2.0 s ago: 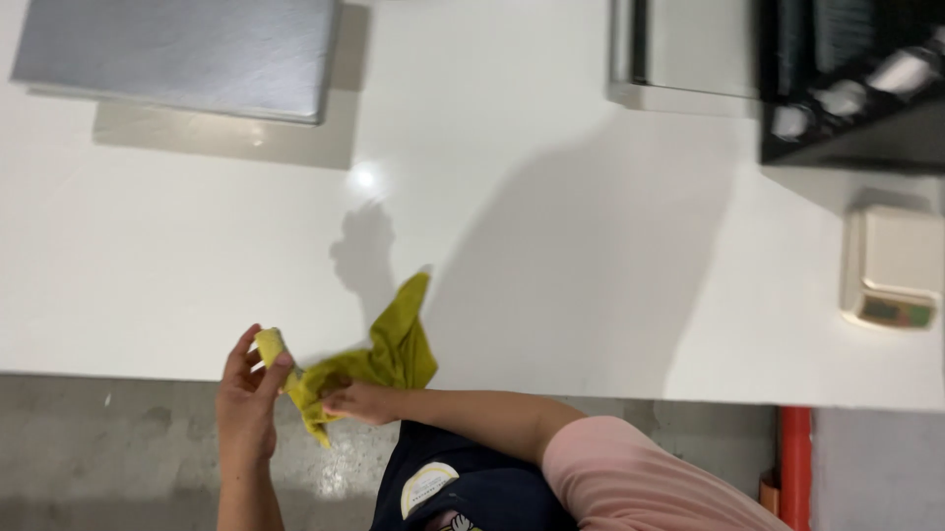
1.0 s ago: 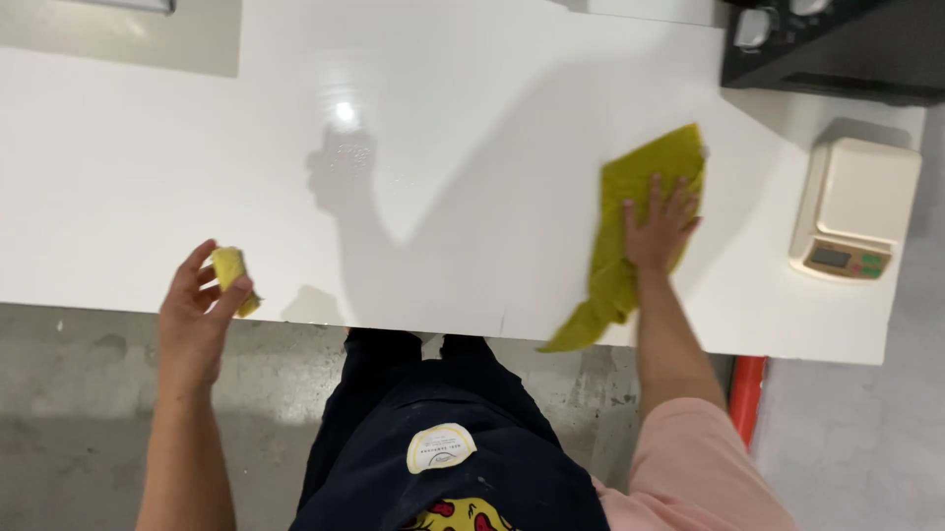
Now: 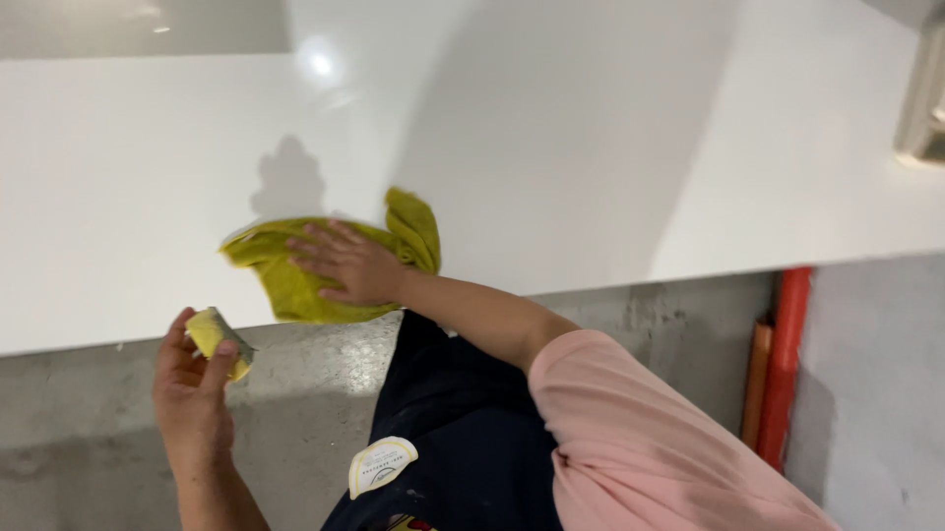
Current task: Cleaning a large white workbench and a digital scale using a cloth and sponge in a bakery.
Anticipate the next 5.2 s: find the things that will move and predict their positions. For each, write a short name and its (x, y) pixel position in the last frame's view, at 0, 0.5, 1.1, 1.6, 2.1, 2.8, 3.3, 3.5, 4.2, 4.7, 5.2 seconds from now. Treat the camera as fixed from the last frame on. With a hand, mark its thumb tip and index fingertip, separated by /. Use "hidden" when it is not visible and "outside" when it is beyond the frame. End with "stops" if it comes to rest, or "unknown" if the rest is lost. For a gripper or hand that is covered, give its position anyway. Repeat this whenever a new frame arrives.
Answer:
yellow sponge: (219, 341) (456, 251) (384, 359) (220, 500) (130, 519) (38, 394) outside outside outside outside outside
olive green cloth: (337, 265) (778, 219) (870, 258) (689, 172) (305, 244) (334, 140) (322, 115) (177, 115) (152, 253) outside outside
left hand: (236, 344)/(198, 314) (472, 254)/(437, 218) (406, 359)/(349, 332) (237, 497)/(184, 495) (137, 518)/(107, 507) (37, 395)/(4, 386) outside outside outside outside outside
right hand: (319, 289)/(294, 252) (771, 215)/(798, 192) (922, 209)/(901, 217) (671, 136)/(713, 111) (248, 248)/(218, 222) (349, 65)/(380, 34) (291, 86)/(325, 51) (127, 109)/(159, 49) (147, 263)/(139, 204) outside outside

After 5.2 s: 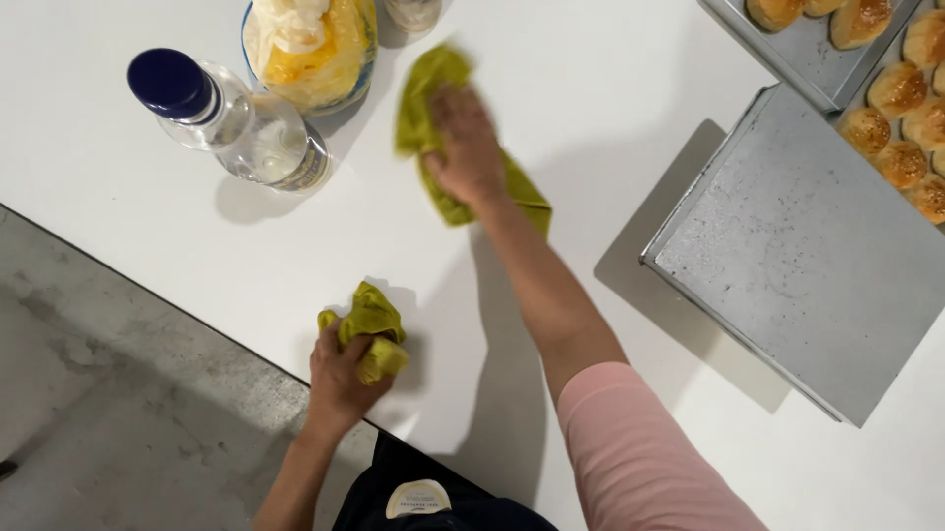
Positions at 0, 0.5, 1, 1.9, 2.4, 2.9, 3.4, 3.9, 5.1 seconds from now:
yellow sponge: (382, 358) (265, 351) (263, 367) outside (94, 352) (292, 339) (312, 350) (318, 349) outside
olive green cloth: (461, 143) (408, 394) (589, 282) (270, 303) (613, 478) (667, 360) (527, 328) outside (70, 239)
olive green cloth: (368, 316) (265, 333) (294, 334) outside (163, 303) (339, 305) (349, 326) (380, 315) outside
left hand: (392, 372)/(370, 330) (299, 366)/(265, 334) (292, 384)/(262, 346) outside (115, 382)/(102, 334) (311, 365)/(315, 314) (328, 382)/(328, 339) (332, 383)/(341, 341) outside
right hand: (429, 153)/(439, 96) (375, 403)/(342, 358) (576, 294)/(604, 257) (238, 309)/(256, 256) (601, 470)/(642, 466) (663, 337)/(699, 354) (492, 326)/(517, 279) (661, 519)/(702, 518) (91, 216)/(110, 193)

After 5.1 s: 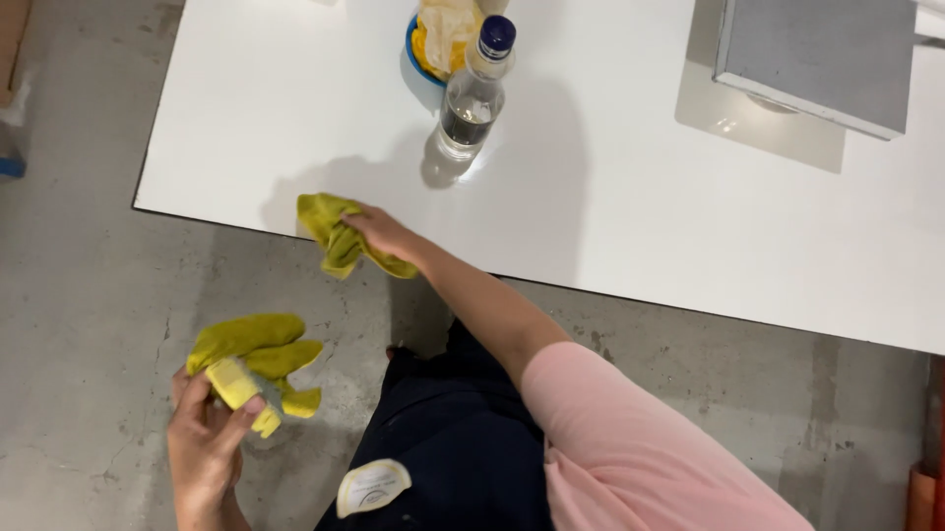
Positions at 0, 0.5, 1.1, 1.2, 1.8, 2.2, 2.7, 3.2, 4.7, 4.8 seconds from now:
yellow sponge: (242, 391) (353, 270) (429, 202) (432, 189) (430, 206) (430, 206) (430, 206) (430, 206) (440, 198) (442, 200)
olive green cloth: (345, 236) (417, 199) (417, 199) (417, 199) (417, 199) (417, 199) (417, 199) (417, 199) (409, 187) (410, 191)
olive green cloth: (260, 354) (382, 238) (631, 234) (631, 227) (644, 46) (561, 159) (625, 160) (588, 5) (610, 143) (610, 127)
clear bottle with navy cap: (474, 96) (474, 96) (474, 96) (474, 96) (474, 96) (456, 89) (376, 23) outside outside outside
blue bowl with yellow plastic bag: (443, 41) (443, 41) (443, 41) (443, 41) (443, 41) (443, 41) outside outside outside outside
left hand: (257, 394)/(236, 364) (363, 281)/(360, 233) (451, 215)/(422, 188) (451, 213)/(417, 174) (507, 190)/(488, 159) (513, 158)/(482, 118) (458, 106)/(423, 71) (424, 70)/(406, 44) (459, 204)/(403, 157) (457, 208)/(406, 163)
right hand: (351, 217)/(343, 207) (451, 207)/(431, 215) (655, 195)/(650, 189) (668, 190)/(682, 184) (621, 28)/(627, 1) (540, 178)/(524, 157) (606, 165)/(600, 140) outside (593, 156)/(580, 133) (589, 135)/(583, 110)

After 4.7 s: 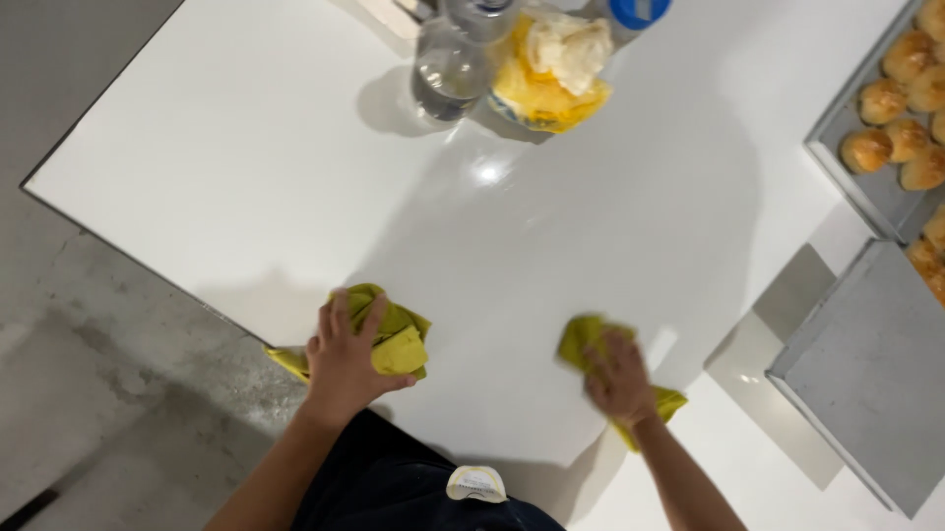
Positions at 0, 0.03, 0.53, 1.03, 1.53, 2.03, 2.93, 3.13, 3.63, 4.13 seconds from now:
yellow sponge: (399, 353) (401, 352) (262, 388) (245, 370) (398, 384) (412, 359) (603, 487) (594, 479) (648, 484) (728, 510)
olive green cloth: (369, 327) (369, 329) (280, 371) (276, 342) (418, 375) (427, 372) (601, 505) (595, 499) (646, 499) (720, 522)
olive green cloth: (614, 372) (624, 357) (342, 168) (390, 359) (700, 311) (596, 481) outside outside outside outside
left hand: (413, 378)/(381, 288) (410, 378)/(382, 293) (277, 406)/(249, 350) (275, 383)/(246, 318) (410, 405)/(425, 344) (419, 390)/(447, 343) (622, 527)/(604, 482) (611, 521)/(599, 475) (670, 519)/(653, 470) outside/(723, 493)
right hand: (591, 372)/(591, 339) (599, 348)/(608, 318) (300, 156)/(323, 112) (355, 387)/(335, 365) (699, 279)/(735, 270) (596, 457)/(625, 460) (827, 517)/(854, 512) (829, 517)/(854, 523) outside (891, 527)/(915, 513)

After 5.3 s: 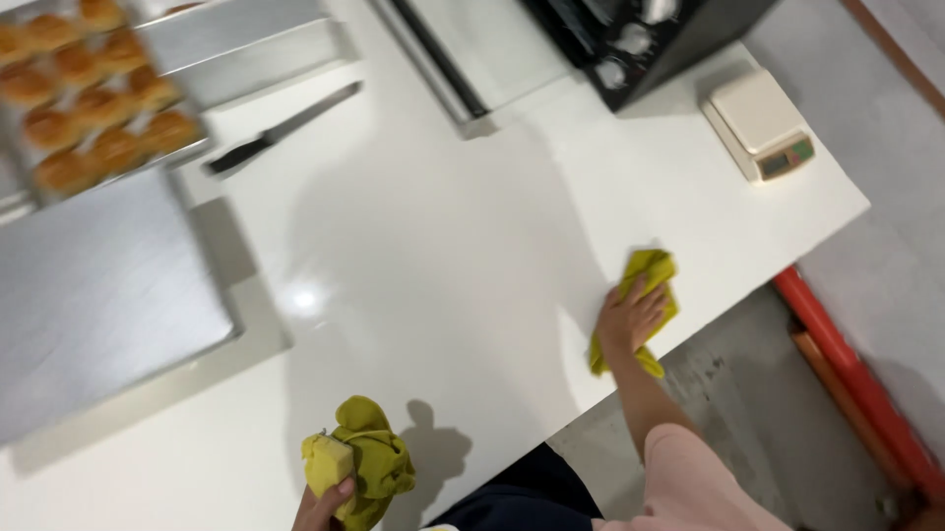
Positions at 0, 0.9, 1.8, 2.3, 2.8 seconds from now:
yellow sponge: (328, 463) outside outside outside outside
olive green cloth: (369, 456) outside outside outside outside
olive green cloth: (636, 311) outside outside outside outside
left hand: (347, 479)/(346, 443) outside outside outside outside
right hand: (617, 287)/(648, 275) outside outside outside outside

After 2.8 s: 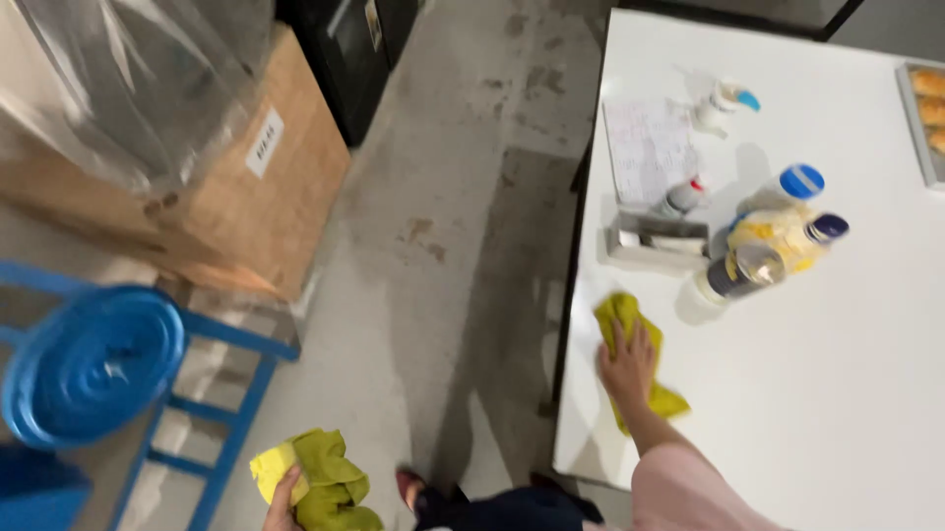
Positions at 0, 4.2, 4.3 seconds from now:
olive green cloth: (633, 358) outside outside
right hand: (602, 345)/(614, 318) outside outside

